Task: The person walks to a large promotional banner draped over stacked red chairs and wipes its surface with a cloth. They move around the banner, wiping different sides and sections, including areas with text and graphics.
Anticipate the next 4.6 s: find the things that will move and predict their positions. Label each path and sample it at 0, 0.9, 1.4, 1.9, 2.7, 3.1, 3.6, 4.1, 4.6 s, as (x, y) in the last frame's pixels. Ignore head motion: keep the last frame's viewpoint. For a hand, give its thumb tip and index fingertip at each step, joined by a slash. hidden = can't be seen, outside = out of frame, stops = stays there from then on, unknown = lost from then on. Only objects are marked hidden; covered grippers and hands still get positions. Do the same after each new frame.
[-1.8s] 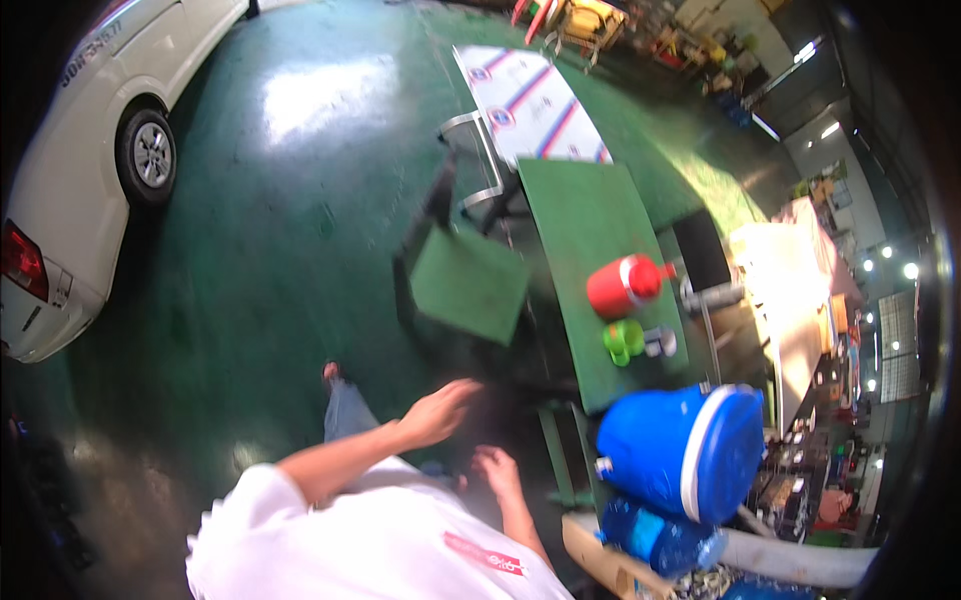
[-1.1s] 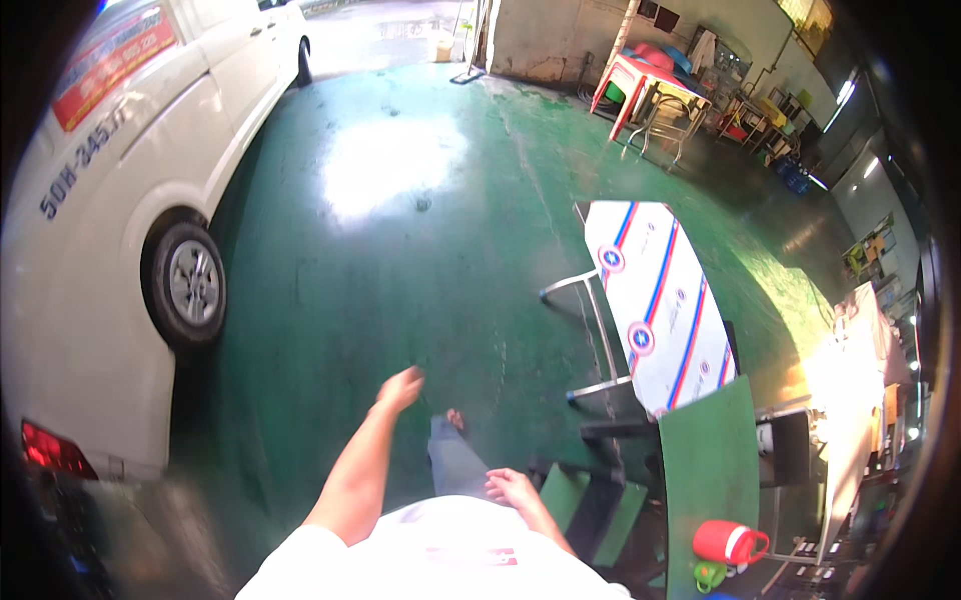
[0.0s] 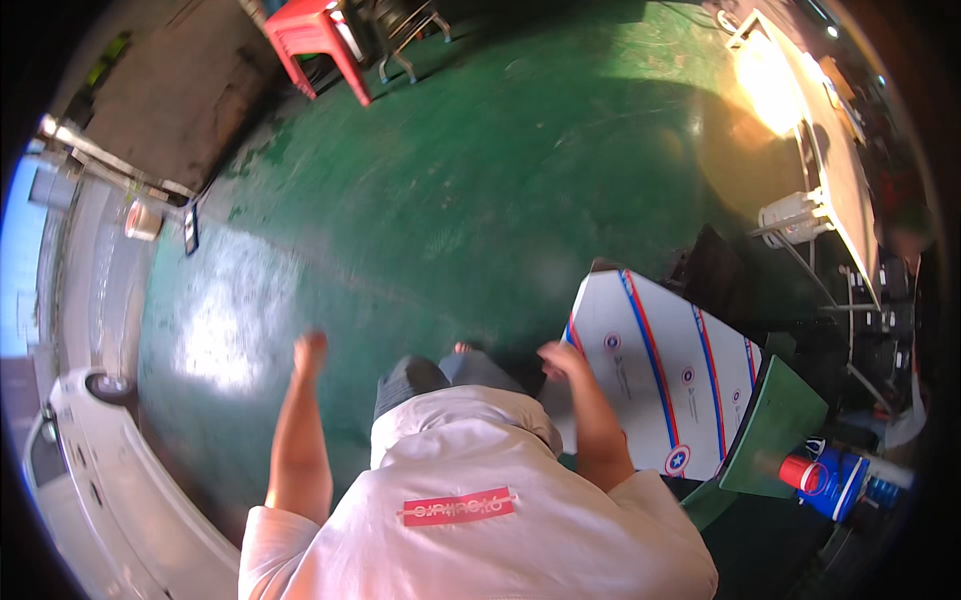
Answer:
left hand: (320, 341)/(320, 342) (445, 4)/(445, 10) outside outside outside outside outside outside outside
right hand: (539, 350)/(541, 365) (580, 101)/(586, 105) (607, 10)/(610, 12) outside outside outside outside outside outside

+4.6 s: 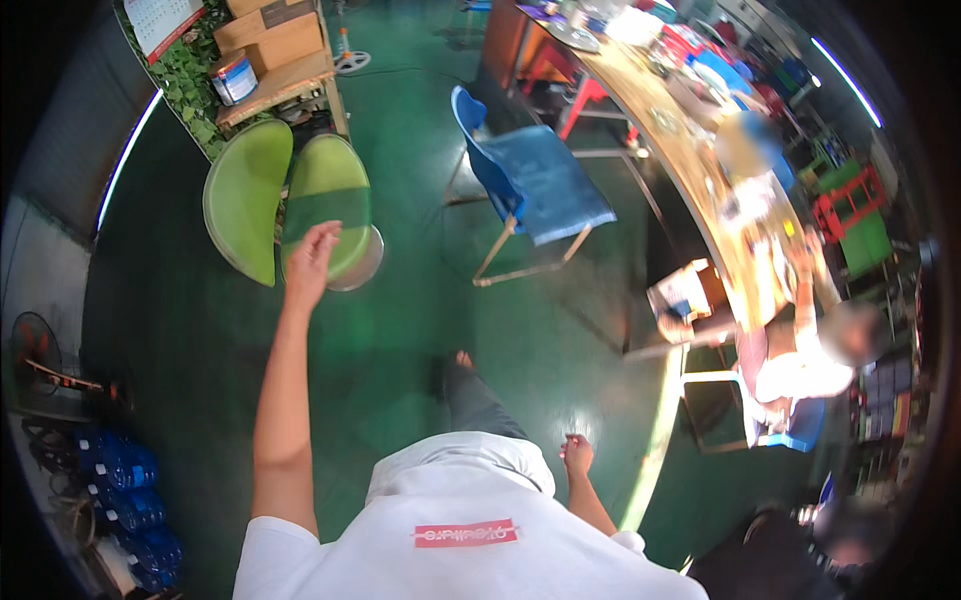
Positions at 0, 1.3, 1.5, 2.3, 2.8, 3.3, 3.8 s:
left hand: (329, 243)/(334, 237) (409, 11)/(410, 12) (387, 15)/(384, 19) outside outside outside outside
right hand: (567, 437)/(563, 438) (460, 26)/(461, 26) (437, 8)/(436, 9) outside outside outside outside

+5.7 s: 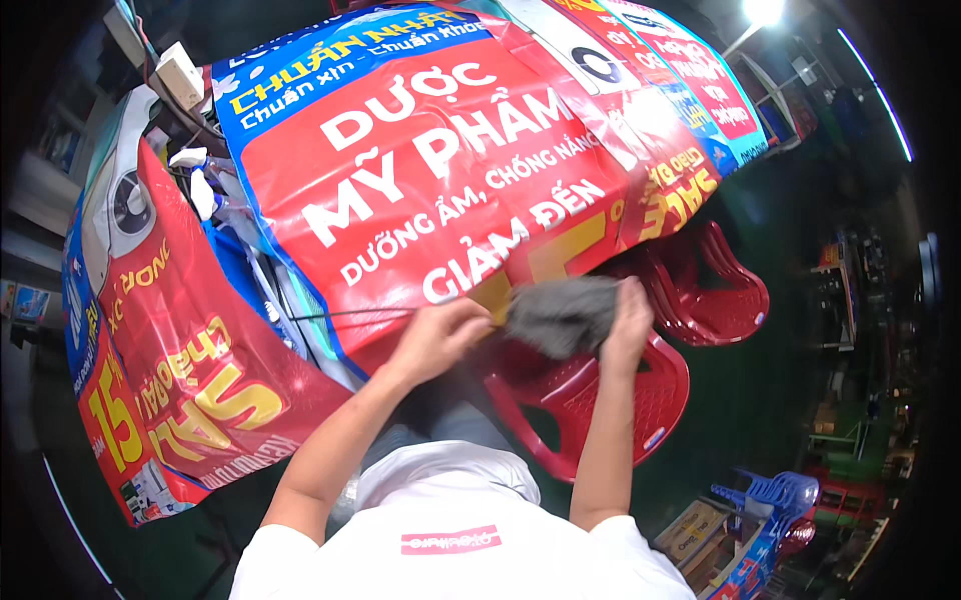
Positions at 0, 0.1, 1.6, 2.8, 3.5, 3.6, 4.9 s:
dark gray cleaning cloth: (562, 315) (582, 286) (359, 134) (305, 131) (347, 150) (281, 208) (370, 206)
left hand: (494, 342)/(494, 329) (469, 303)/(470, 298) (336, 205)/(326, 178) (340, 199)/(326, 171) (297, 257)/(291, 258) (298, 254)/(285, 254) (281, 270)/(285, 274)
right hand: (606, 302)/(598, 300) (640, 251)/(626, 249) (370, 136)/(356, 135) (316, 131)/(304, 126) (344, 166)/(338, 164) (295, 224)/(281, 217) (389, 220)/(377, 212)

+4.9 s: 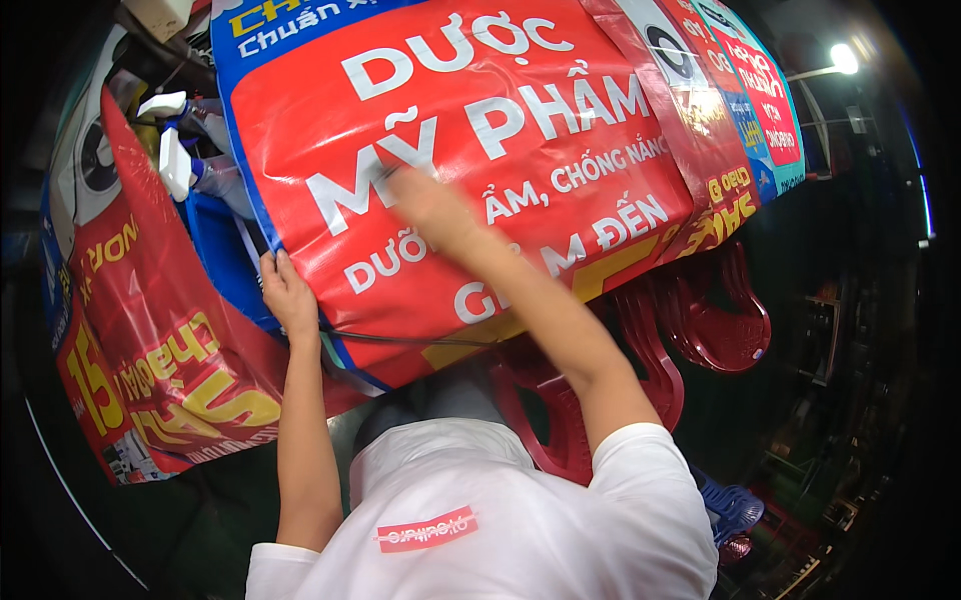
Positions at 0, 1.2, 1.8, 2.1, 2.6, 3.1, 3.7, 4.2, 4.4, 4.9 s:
dark gray cleaning cloth: (399, 183) (633, 163) (682, 222) (519, 296) (524, 300) (645, 229) (679, 217) (648, 259) (520, 379) (460, 318)
left hand: (279, 252)/(283, 253) (264, 263)/(275, 268) (255, 257)/(263, 257) (250, 251)/(254, 248) (244, 250)/(243, 247) (239, 254)/(232, 253) (238, 259)/(234, 256) (257, 270)/(249, 257) (329, 373)/(295, 350) (373, 357)/(367, 353)
right hand: (421, 205)/(407, 192) (610, 169)/(619, 147) (655, 242)/(672, 229) (532, 301)/(548, 280) (524, 295)/(546, 278) (629, 231)/(642, 231) (665, 217)/(672, 216) (638, 260)/(646, 255) (515, 380)/(528, 363) (467, 306)/(478, 296)

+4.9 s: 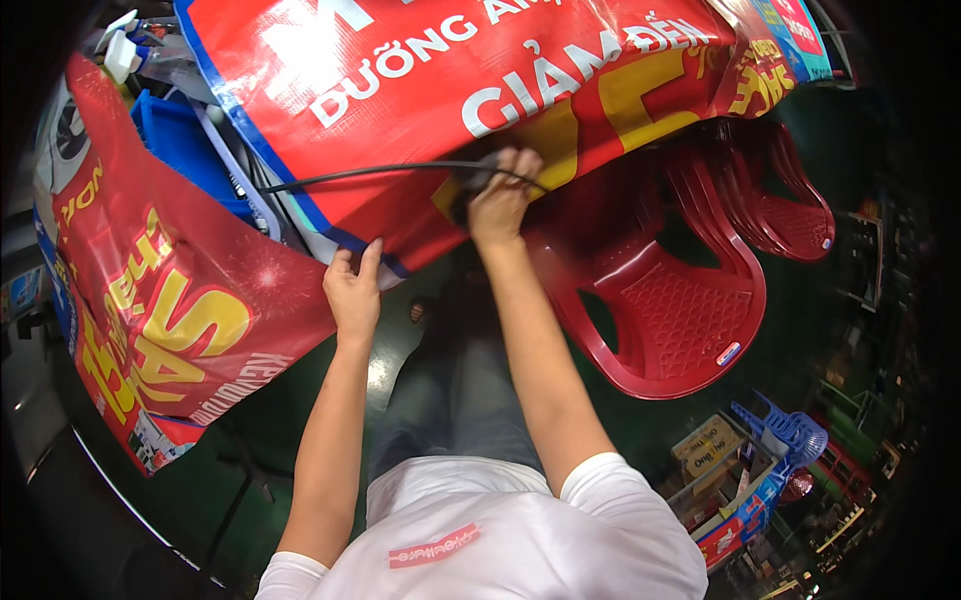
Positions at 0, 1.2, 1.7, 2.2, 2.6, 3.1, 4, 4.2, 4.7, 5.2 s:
dark gray cleaning cloth: (483, 183) (417, 159) (398, 168) (526, 170) (542, 147) (617, 217) (433, 181) (206, 338) (81, 446) (112, 129)
left hand: (375, 242)/(369, 242) (338, 238)/(337, 223) (343, 246)/(354, 248) (327, 250)/(325, 238) (324, 248)/(312, 232) (317, 255)/(303, 236) (321, 361)/(269, 312) (221, 396)/(194, 370) (63, 431)/(54, 402) (122, 113)/(134, 104)
right hand: (490, 167)/(502, 151) (429, 171)/(439, 152) (424, 175)/(412, 159) (537, 162)/(552, 147) (544, 156)/(563, 146) (630, 215)/(641, 202) (466, 169)/(424, 154) (197, 237)/(185, 247) (145, 167)/(164, 133) (207, 153)/(222, 148)

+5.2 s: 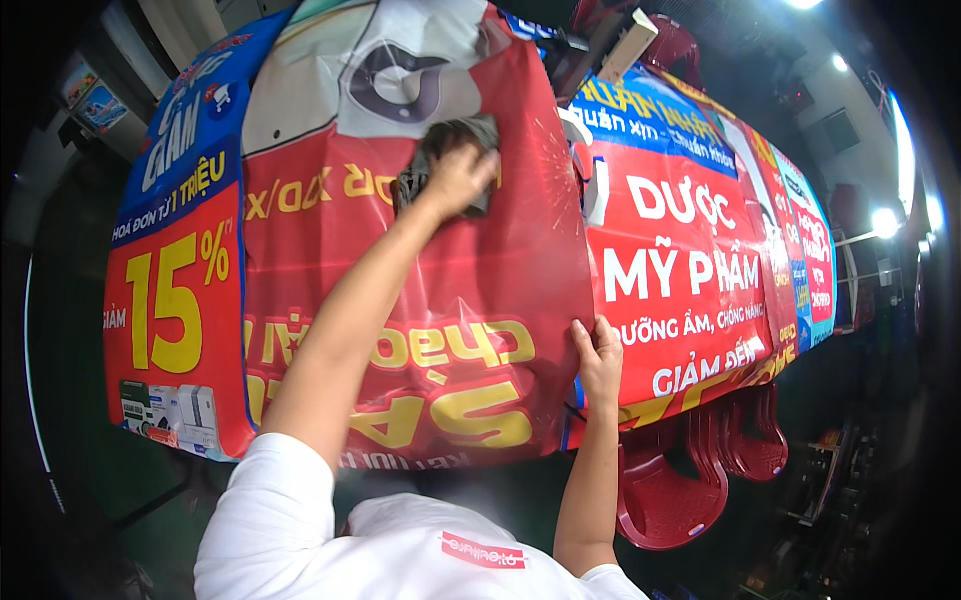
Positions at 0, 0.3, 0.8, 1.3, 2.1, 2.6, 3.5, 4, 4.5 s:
dark gray cleaning cloth: (447, 162) (493, 434) (464, 428) (533, 329) (430, 242) (314, 88) (310, 54) (368, 148) (447, 89)
left hand: (486, 175)/(479, 169) (493, 428)/(509, 417) (481, 460)/(530, 450) (532, 385)/(539, 358) (296, 302)/(276, 267) (309, 369)/(292, 334) (310, 381)/(292, 346) (308, 380)/(292, 345) (300, 376)/(287, 343)
right hand: (576, 323)/(577, 323) (582, 323)/(578, 325) (582, 315)/(578, 321) (583, 312)/(574, 312) (419, 282)/(399, 234) (291, 125)/(289, 96) (299, 78)/(305, 64) (384, 174)/(387, 143) (433, 75)/(455, 63)

